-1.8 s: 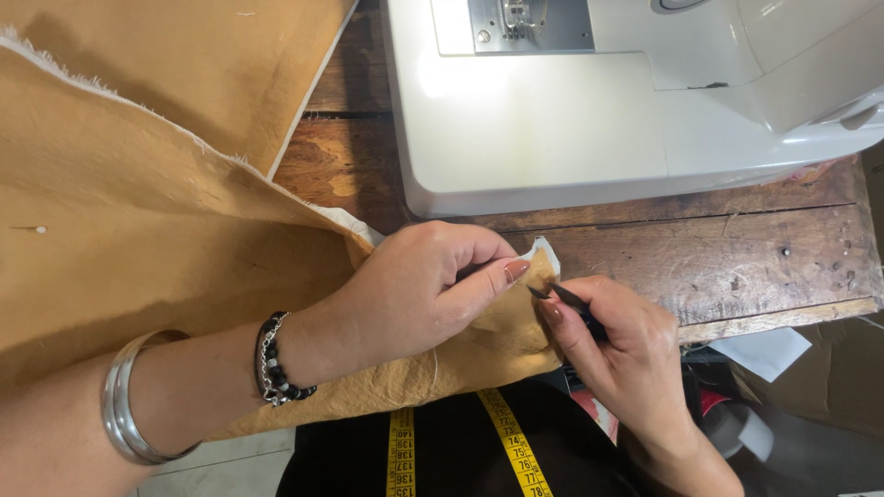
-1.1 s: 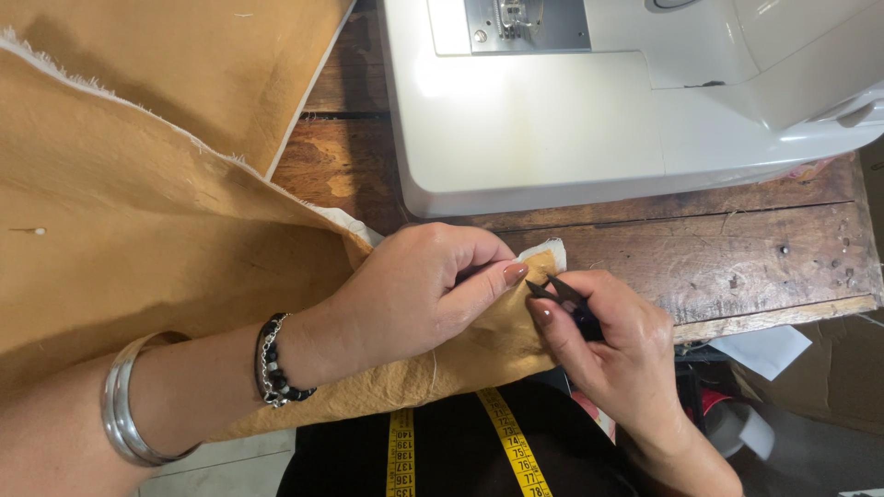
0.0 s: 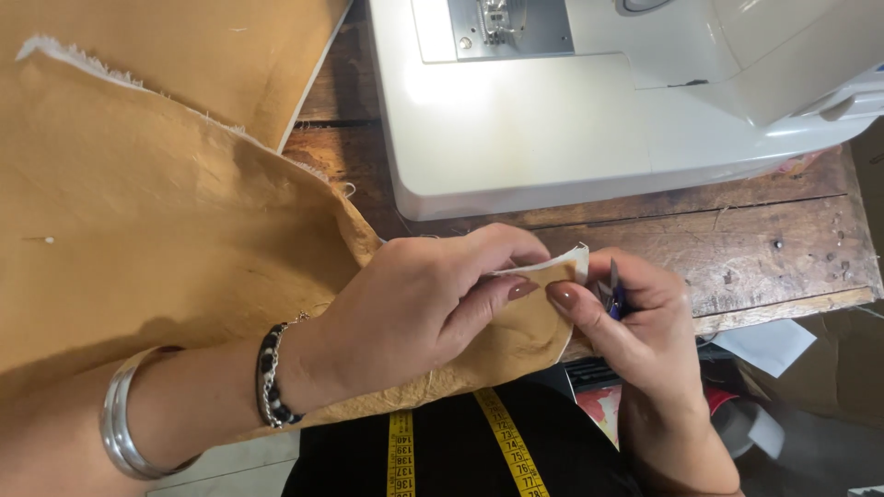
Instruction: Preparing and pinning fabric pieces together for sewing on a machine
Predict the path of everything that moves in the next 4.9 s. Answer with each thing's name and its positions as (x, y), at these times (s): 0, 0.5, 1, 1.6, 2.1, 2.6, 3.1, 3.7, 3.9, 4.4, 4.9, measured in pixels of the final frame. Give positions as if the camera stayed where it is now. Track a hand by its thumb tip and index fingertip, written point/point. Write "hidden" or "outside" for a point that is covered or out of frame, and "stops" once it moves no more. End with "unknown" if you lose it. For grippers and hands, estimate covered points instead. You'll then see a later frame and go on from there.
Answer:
tan fabric piece with white lining: (218, 251) (249, 245) (251, 245) (244, 244) (251, 245) (231, 250) stops
dark blue thread snips: (615, 293) (629, 298) (627, 299) (634, 296) (650, 300) (579, 307) stops
left hand: (517, 282)/(537, 267) (559, 285)/(572, 273) (562, 269)/(561, 249) (562, 301)/(536, 301) (544, 275)/(517, 301) (531, 262)/(491, 310) (529, 262)/(501, 307) stops
right hand: (561, 289)/(561, 291) (573, 296)/(572, 284) (573, 294)/(577, 298) (582, 290)/(593, 295) (655, 327)/(633, 286) (556, 309)/(561, 305) (558, 304)/(561, 296) stops

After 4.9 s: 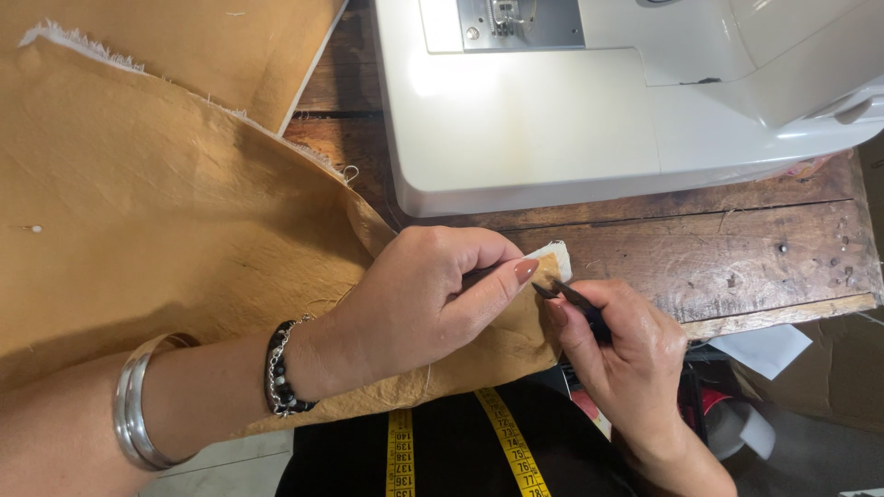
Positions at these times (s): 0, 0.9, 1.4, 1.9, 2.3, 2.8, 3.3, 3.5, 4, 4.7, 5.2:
dark blue thread snips: (580, 304) (577, 305) (574, 309) (548, 294) (541, 287) (589, 348) (574, 346) (599, 344) (600, 330) (680, 297) (632, 285)
left hand: (528, 263)/(503, 307) (525, 265)/(502, 307) (530, 270)/(513, 308) (524, 271)/(518, 302) (521, 278)/(517, 303) (520, 253)/(541, 255) (523, 268)/(544, 260) (514, 264)/(543, 251) (511, 274)/(543, 240) (518, 271)/(553, 238) (560, 287)/(560, 243)
right hand: (558, 305)/(564, 297) (558, 307)/(564, 302) (549, 318)/(588, 283) (543, 304)/(555, 285) (543, 304)/(551, 284) (520, 310)/(551, 288) (546, 299)/(542, 314) (522, 326)/(582, 312) (543, 305)/(602, 323) (620, 294)/(646, 256) (570, 285)/(605, 245)

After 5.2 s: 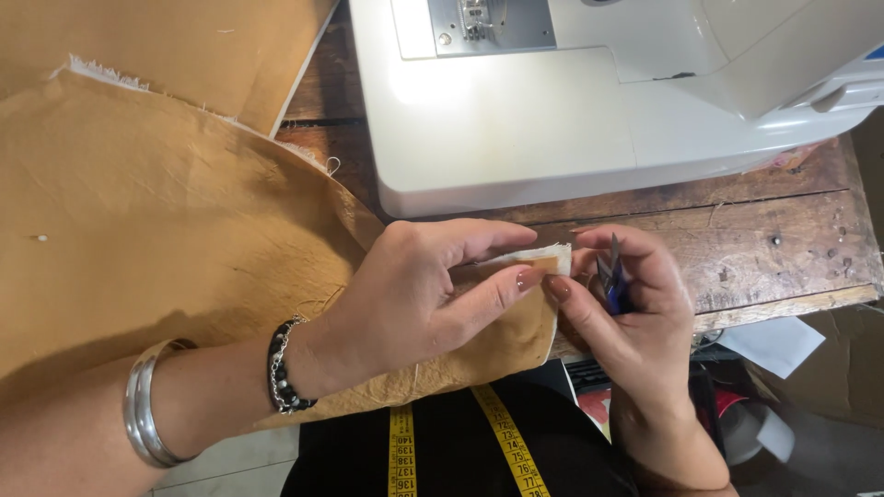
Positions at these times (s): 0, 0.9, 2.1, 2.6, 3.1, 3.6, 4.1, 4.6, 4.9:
tan fabric piece with white lining: (221, 244) (210, 243) (211, 243) (210, 244) (209, 246) (208, 244) (203, 246) stops
dark blue thread snips: (612, 279) (577, 294) (577, 292) (571, 299) (602, 304) (621, 287) (590, 289) (642, 297) (578, 299)
left hand: (531, 281)/(536, 239) (521, 253)/(504, 291) (522, 256)/(506, 294) (523, 258)/(500, 299) (526, 259)/(504, 295) (519, 256)/(511, 288) (515, 263)/(512, 299) (513, 250)/(469, 298) (512, 241)/(452, 288)
right hand: (552, 281)/(584, 240) (564, 295)/(568, 287) (566, 296)/(569, 285) (544, 309)/(585, 275) (573, 297)/(612, 280) (560, 283)/(633, 232) (540, 290)/(607, 237) (594, 289)/(663, 268) (553, 298)/(575, 290)

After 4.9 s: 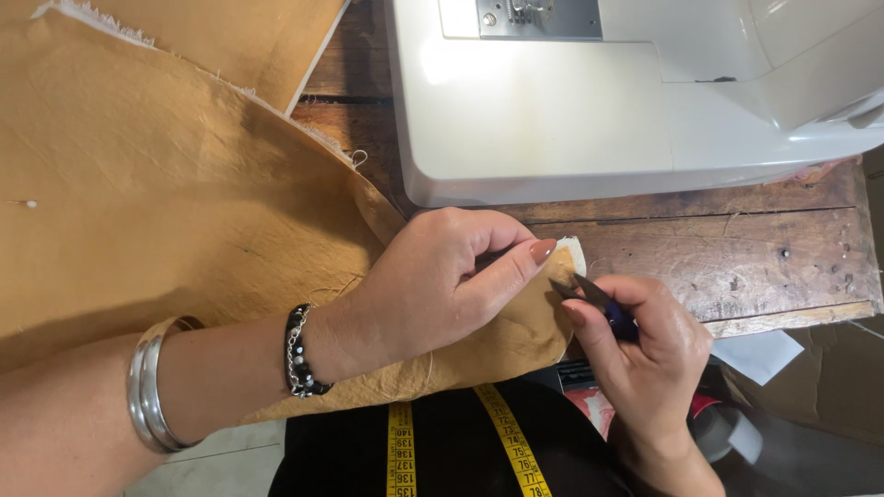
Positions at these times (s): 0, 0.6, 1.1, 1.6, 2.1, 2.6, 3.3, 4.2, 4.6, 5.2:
left hand: (549, 242)/(482, 287) (546, 247)/(482, 286) (547, 249)/(517, 296) (545, 247)/(496, 291) (548, 249)/(504, 292) (547, 247)/(522, 290) (546, 247)/(498, 293) (525, 237)/(550, 237) (529, 239)/(550, 238) (531, 241)/(554, 238)

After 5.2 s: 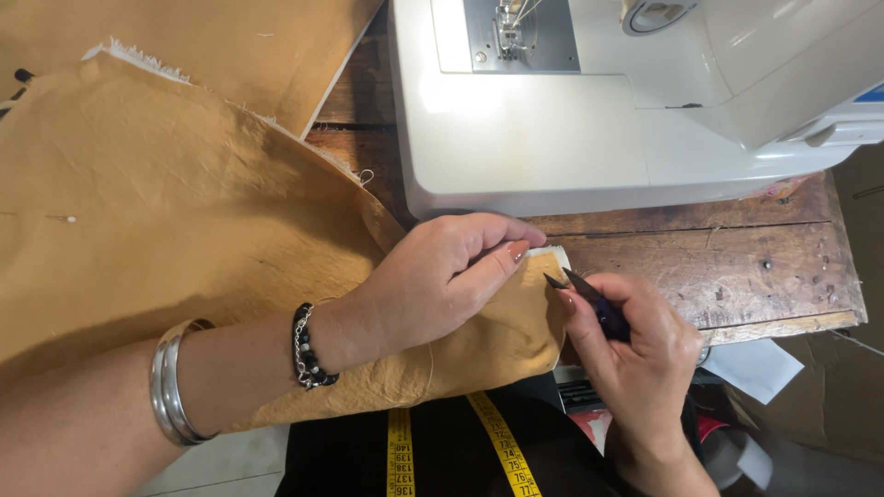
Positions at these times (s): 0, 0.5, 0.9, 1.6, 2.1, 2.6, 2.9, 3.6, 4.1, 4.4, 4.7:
dark blue thread snips: (593, 301) (571, 300) (587, 298) (597, 309) stops
left hand: (519, 246)/(541, 245) (523, 249)/(543, 246) (519, 246)/(542, 245) (553, 273)/(564, 245) (550, 268)/(561, 243) (545, 269)/(557, 244) (544, 272)/(557, 247) (557, 271)/(564, 244) stops
right hand: (566, 296)/(583, 291) (545, 298)/(565, 288) (562, 294)/(581, 285) (570, 304)/(582, 296) (573, 302)/(587, 297) (574, 299)/(587, 293) (582, 297)/(593, 294) (572, 307)/(585, 300) stops

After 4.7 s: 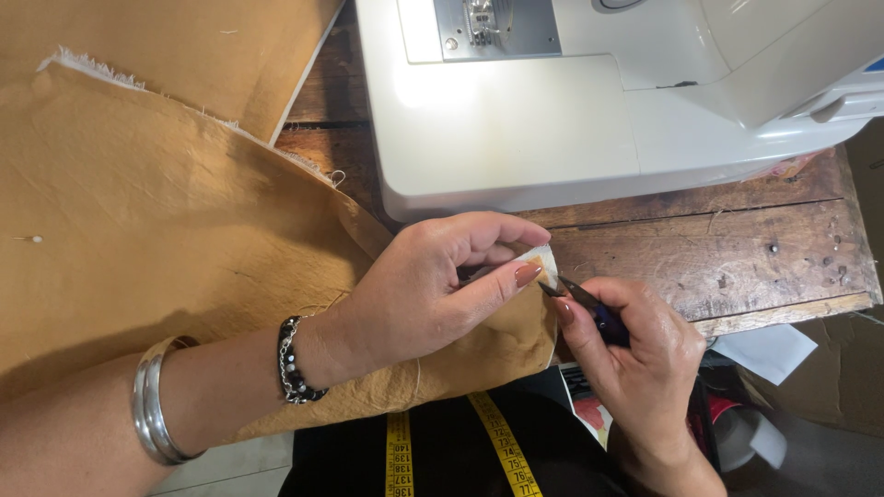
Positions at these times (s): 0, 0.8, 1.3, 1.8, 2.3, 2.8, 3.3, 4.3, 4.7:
dark blue thread snips: (590, 306) (589, 305) (589, 308) (591, 310) (587, 305) (591, 312) (588, 305) (578, 315) (631, 334)
left hand: (536, 271)/(546, 243) (535, 271)/(548, 244) (535, 274)/(548, 246) (532, 271)/(546, 244) (528, 272)/(545, 245) (526, 272)/(543, 241) (522, 272)/(540, 241) stops
right hand: (563, 305)/(580, 298) (564, 302)/(579, 294) (563, 304)/(578, 298) (564, 306)/(580, 300) (562, 301)/(577, 293) (565, 307)/(581, 301) (562, 302)/(578, 296) (561, 311)/(578, 302) (556, 337)/(609, 294)

